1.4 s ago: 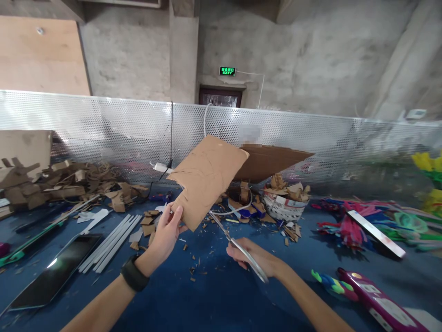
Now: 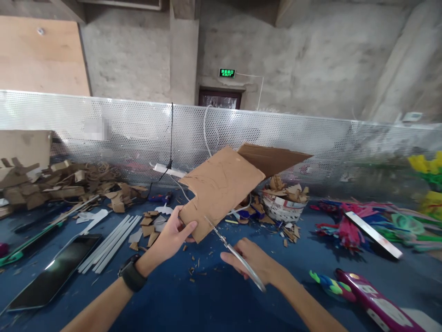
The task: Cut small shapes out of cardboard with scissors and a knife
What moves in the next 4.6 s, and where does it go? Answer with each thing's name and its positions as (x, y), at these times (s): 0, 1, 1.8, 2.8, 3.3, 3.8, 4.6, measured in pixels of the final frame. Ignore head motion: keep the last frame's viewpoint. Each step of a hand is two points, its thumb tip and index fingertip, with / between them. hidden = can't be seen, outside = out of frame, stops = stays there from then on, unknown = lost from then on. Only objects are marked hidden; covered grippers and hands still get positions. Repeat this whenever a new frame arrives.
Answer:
brown cardboard sheet: (221, 189) (228, 187) (231, 188) (233, 189) (232, 191) (221, 178) (160, 190)
left hand: (201, 221)/(193, 213) (204, 226)/(197, 217) (202, 228)/(199, 220) (202, 226)/(197, 221) (204, 226)/(198, 222) (197, 218)/(190, 213) (197, 215)/(194, 212)
right hand: (218, 256)/(243, 274) (217, 253)/(243, 269) (219, 250)/(240, 266) (220, 253)/(241, 272) (220, 248)/(237, 265) (223, 259)/(240, 266) (221, 252)/(220, 263)

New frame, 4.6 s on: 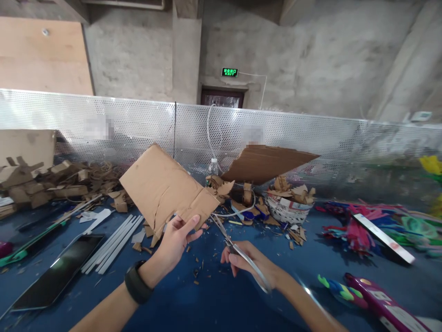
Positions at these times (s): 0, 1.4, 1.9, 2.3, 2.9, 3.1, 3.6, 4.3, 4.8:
silver scissors: (236, 249) (234, 253) (231, 253) (231, 257) (230, 258) stops
left hand: (202, 216)/(198, 213) (210, 228)/(205, 251) (210, 228)/(203, 252) (210, 231)/(200, 259) (211, 229)/(203, 259) (211, 230)/(203, 259) (213, 232)/(203, 261) (211, 234)/(199, 261) (211, 236)/(195, 264)
right hand: (227, 255)/(225, 265) (220, 257)/(233, 271) (218, 251)/(233, 270) (216, 259)/(235, 273) (215, 255)/(233, 278) (213, 259)/(232, 279) (214, 257)/(231, 279) (213, 256)/(232, 277) (215, 261)/(231, 282)

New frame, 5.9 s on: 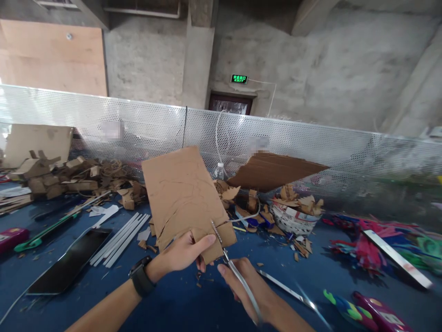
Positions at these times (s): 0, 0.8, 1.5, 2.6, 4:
brown cardboard sheet: (184, 199) (183, 198) (197, 206) (187, 212) (187, 213)
silver scissors: (231, 265) (233, 262) (255, 237) (243, 248) (247, 253)
small cardboard piece: hidden hidden (230, 246) (224, 250) (227, 263)
left hand: (218, 236)/(211, 262) (219, 236)/(215, 250) (222, 243)/(218, 258) (205, 225)/(197, 239) (236, 285)/(232, 290)
right hand: (218, 262)/(231, 288) (227, 264)/(230, 291) (237, 239)/(238, 250) (225, 244)/(228, 256) (223, 252)/(221, 250)

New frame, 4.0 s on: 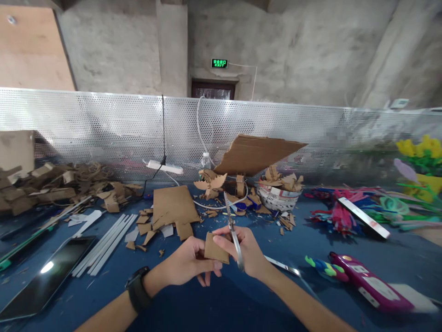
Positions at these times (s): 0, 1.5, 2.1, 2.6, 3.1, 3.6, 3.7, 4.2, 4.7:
silver scissors: (234, 235) (226, 237) (230, 243) (229, 250) (227, 252) (223, 251) (223, 251) (222, 252) (221, 254)
small cardboard piece: (216, 248) (205, 240) (197, 234) (191, 226) (192, 227) (190, 225) (190, 225) (190, 227) (191, 229)
left hand: (225, 267)/(222, 272) (216, 240)/(212, 248) (202, 222)/(202, 233) (202, 226)/(202, 233) (206, 227)/(203, 236) (203, 226)/(202, 234) (203, 226)/(201, 234) (203, 230)/(199, 241) (205, 233)/(201, 247)
right hand: (211, 238)/(210, 237) (212, 239)/(219, 246) (223, 249)/(229, 267) (223, 265)/(230, 269) (223, 269)/(230, 270) (216, 263)/(227, 266) (214, 262)/(225, 265) (215, 264)/(224, 269) (214, 267)/(222, 270)

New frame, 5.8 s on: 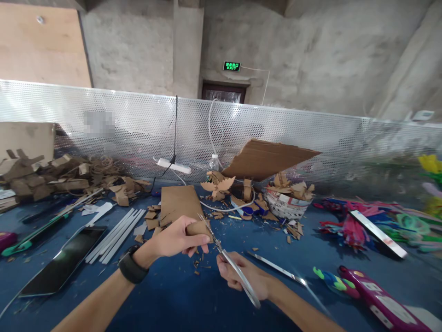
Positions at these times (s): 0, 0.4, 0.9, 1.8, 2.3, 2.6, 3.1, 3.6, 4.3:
left hand: (214, 239)/(207, 252) (213, 243)/(206, 256) (211, 246)/(204, 260) (211, 232)/(195, 249) (211, 232)/(209, 246) (211, 231)/(210, 245) (210, 233)/(211, 244) (210, 237)/(213, 249) (209, 246)/(210, 260)
right hand: (215, 265)/(223, 270) (219, 269)/(225, 271) (219, 270)/(225, 271) (216, 259)/(225, 267) (223, 264)/(229, 271) (219, 260)/(230, 272) (217, 264)/(226, 271) (215, 265)/(225, 272) (222, 275)/(226, 277)

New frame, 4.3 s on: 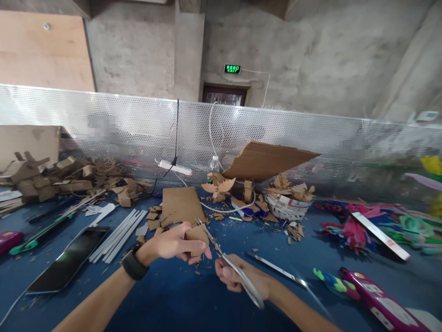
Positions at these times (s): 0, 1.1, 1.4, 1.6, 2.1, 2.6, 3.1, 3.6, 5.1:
small cardboard piece: (197, 240) (198, 232) (199, 231) (200, 227) (196, 230) (198, 234) (201, 236) (202, 239) (199, 243)
left hand: (209, 245)/(210, 260) (209, 239)/(212, 253) (211, 237)/(213, 251) (211, 230)/(212, 243) (208, 239)/(202, 256) (211, 244)/(205, 261) (215, 248)/(209, 263) (214, 252)/(207, 267) (213, 244)/(209, 263)
right hand: (222, 274)/(226, 277) (217, 269)/(224, 273) (218, 267)/(226, 273) (218, 263)/(227, 269) (215, 272)/(222, 275) (216, 273)/(224, 275) (217, 273)/(224, 274) (218, 273)/(222, 275) (216, 267)/(219, 269)

